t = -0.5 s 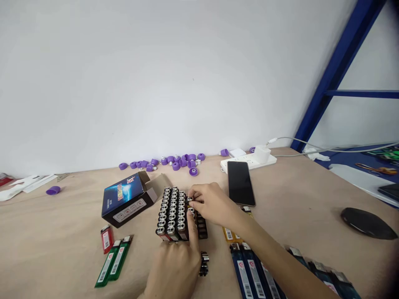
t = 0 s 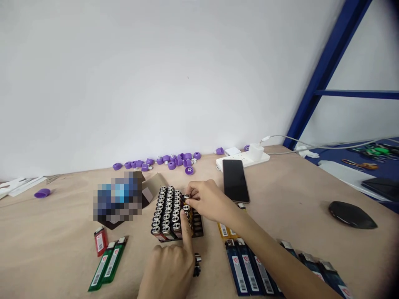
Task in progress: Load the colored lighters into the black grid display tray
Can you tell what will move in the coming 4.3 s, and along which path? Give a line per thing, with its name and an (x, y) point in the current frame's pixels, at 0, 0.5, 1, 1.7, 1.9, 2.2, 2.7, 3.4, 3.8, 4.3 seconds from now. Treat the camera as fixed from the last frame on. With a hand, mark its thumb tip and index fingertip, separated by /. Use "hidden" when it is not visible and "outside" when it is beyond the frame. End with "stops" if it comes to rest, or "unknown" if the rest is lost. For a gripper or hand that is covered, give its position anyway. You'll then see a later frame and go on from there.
bunch of yellow lighters: (196, 265) (196, 266) (193, 266) (192, 262) (192, 262) (192, 260) (190, 256) (171, 244) (171, 222) (175, 228)
yellow lighter: hidden hidden hidden hidden hidden hidden hidden (182, 226) (197, 185) (189, 200)
right hand: (190, 201)/(187, 200) (190, 201)/(187, 201) (191, 202)/(186, 206) (192, 199)/(183, 206) (191, 199)/(184, 206) (191, 203)/(182, 204) (187, 203)/(189, 213) (183, 210)/(175, 213) (200, 177)/(199, 175) (190, 197)/(187, 197)

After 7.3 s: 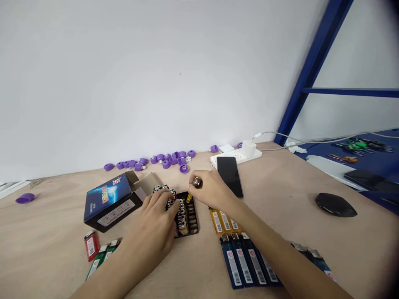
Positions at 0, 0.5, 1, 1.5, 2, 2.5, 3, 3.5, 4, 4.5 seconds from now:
bunch of yellow lighters: (193, 189) (187, 197) (187, 196) (190, 182) (190, 190) (185, 195) hidden hidden hidden hidden
left hand: (169, 217)/(181, 206) (169, 215)/(181, 207) (171, 213)/(182, 201) (168, 214)/(183, 199) (159, 216)/(180, 197) (160, 216)/(181, 198) (161, 218)/(182, 197) (170, 219)/(188, 195) (210, 225)/(221, 210) (225, 221)/(227, 200)
right hand: (192, 185)/(190, 187) (192, 196)/(179, 192) (192, 198)/(176, 183) (187, 183)/(189, 183) (188, 186)/(184, 183) (184, 192)/(176, 194) (199, 171)/(189, 168) (241, 223)/(220, 199) (242, 229)/(219, 199) (245, 219)/(225, 202)

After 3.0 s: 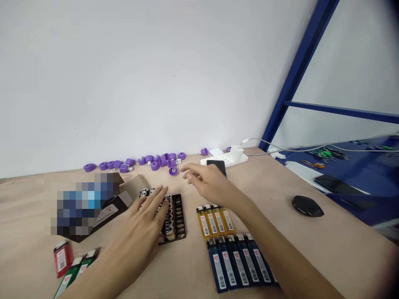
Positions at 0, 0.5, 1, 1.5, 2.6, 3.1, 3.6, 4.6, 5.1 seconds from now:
pair of yellow lighters: (208, 222) (208, 222) (208, 222) (214, 229) (210, 230) (191, 211) (175, 194) (171, 195) (169, 197)
left hand: (146, 226)/(169, 202) (156, 226)/(175, 201) (197, 231)/(208, 214) (212, 226)/(214, 204) (209, 236)/(215, 212) (233, 236)/(237, 210) (163, 184)/(166, 178) (168, 188)/(166, 195) (168, 192)/(166, 199)
right hand: (188, 175)/(178, 172) (227, 227)/(208, 203) (228, 232)/(207, 203) (230, 223)/(212, 207) (233, 205)/(221, 192) (221, 230)/(223, 229) (172, 186)/(168, 187) (178, 188)/(177, 193) (175, 189)/(170, 187)

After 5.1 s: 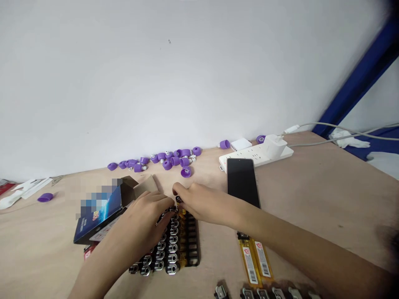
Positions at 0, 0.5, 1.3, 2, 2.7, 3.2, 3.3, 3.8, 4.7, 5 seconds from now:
yellow lighter: (249, 261) (249, 261) (249, 261) (249, 261) (249, 261) (242, 255) (242, 255) (243, 255) (238, 249) (209, 227)
yellow lighter: (262, 257) (262, 257) (262, 257) (262, 257) (262, 257) (255, 255) (254, 257) (255, 258) (253, 253) (223, 227)
left hand: (173, 210)/(172, 220) (172, 210)/(176, 224) (174, 202)/(169, 215) (170, 206)/(167, 222) (173, 208)/(175, 216) (171, 207)/(176, 209) (171, 207)/(176, 209) (170, 207)/(176, 211) (172, 206)/(177, 213) (187, 203)/(187, 190)
right hand: (183, 203)/(179, 198) (187, 204)/(177, 205) (188, 201)/(180, 200) (192, 203)/(187, 207) (259, 279)/(240, 240) (248, 276)/(233, 234) (249, 288)/(232, 234) (249, 288)/(231, 237) (246, 285)/(226, 221) (213, 256)/(207, 187)

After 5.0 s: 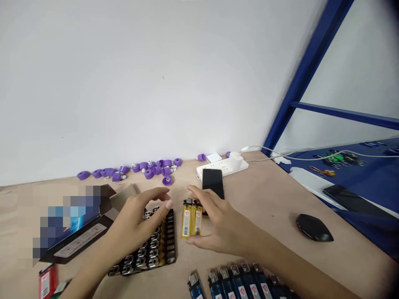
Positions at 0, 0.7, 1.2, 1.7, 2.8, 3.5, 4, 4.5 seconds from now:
yellow lighter: (186, 219) (151, 183) (148, 199) (146, 206) hidden (161, 227) outside outside
yellow lighter: (197, 218) (168, 187) (165, 204) (162, 209) (162, 210) hidden hidden hidden
red lighter: (47, 282) (47, 282) (47, 282) (47, 282) (47, 282) (47, 282) (47, 282) (41, 289)
left hand: (171, 200)/(170, 192) (158, 188)/(157, 192) (156, 200)/(149, 201) (156, 201)/(147, 205) unknown
right hand: (189, 242)/(186, 187) (168, 187)/(170, 184) (167, 200)/(168, 205) (164, 204)/(162, 208) (167, 208)/(165, 210) (221, 249)/(211, 235) outside outside

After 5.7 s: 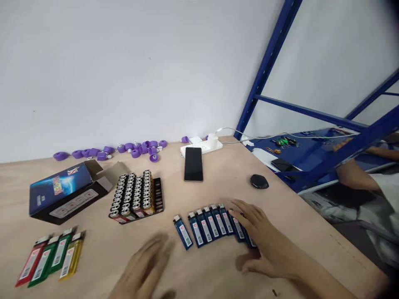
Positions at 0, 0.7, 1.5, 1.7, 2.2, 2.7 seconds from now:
bunch of blue lighters: (203, 227) (196, 230) (196, 246) (197, 250) (186, 253) (186, 253)
bunch of blue lighters: (241, 228) (217, 226) (217, 223) (214, 221) (206, 216) (190, 206)
left hand: (166, 294)/(172, 252) (199, 253)/(200, 206) (196, 267)/(201, 230) (204, 278)/(205, 235) (204, 221)/(196, 193) (203, 211)/(202, 201)
right hand: (239, 262)/(228, 211) (211, 257)/(201, 209) (216, 256)/(204, 205) (210, 252)/(202, 205) (198, 234)/(199, 202) (183, 233)/(187, 194)

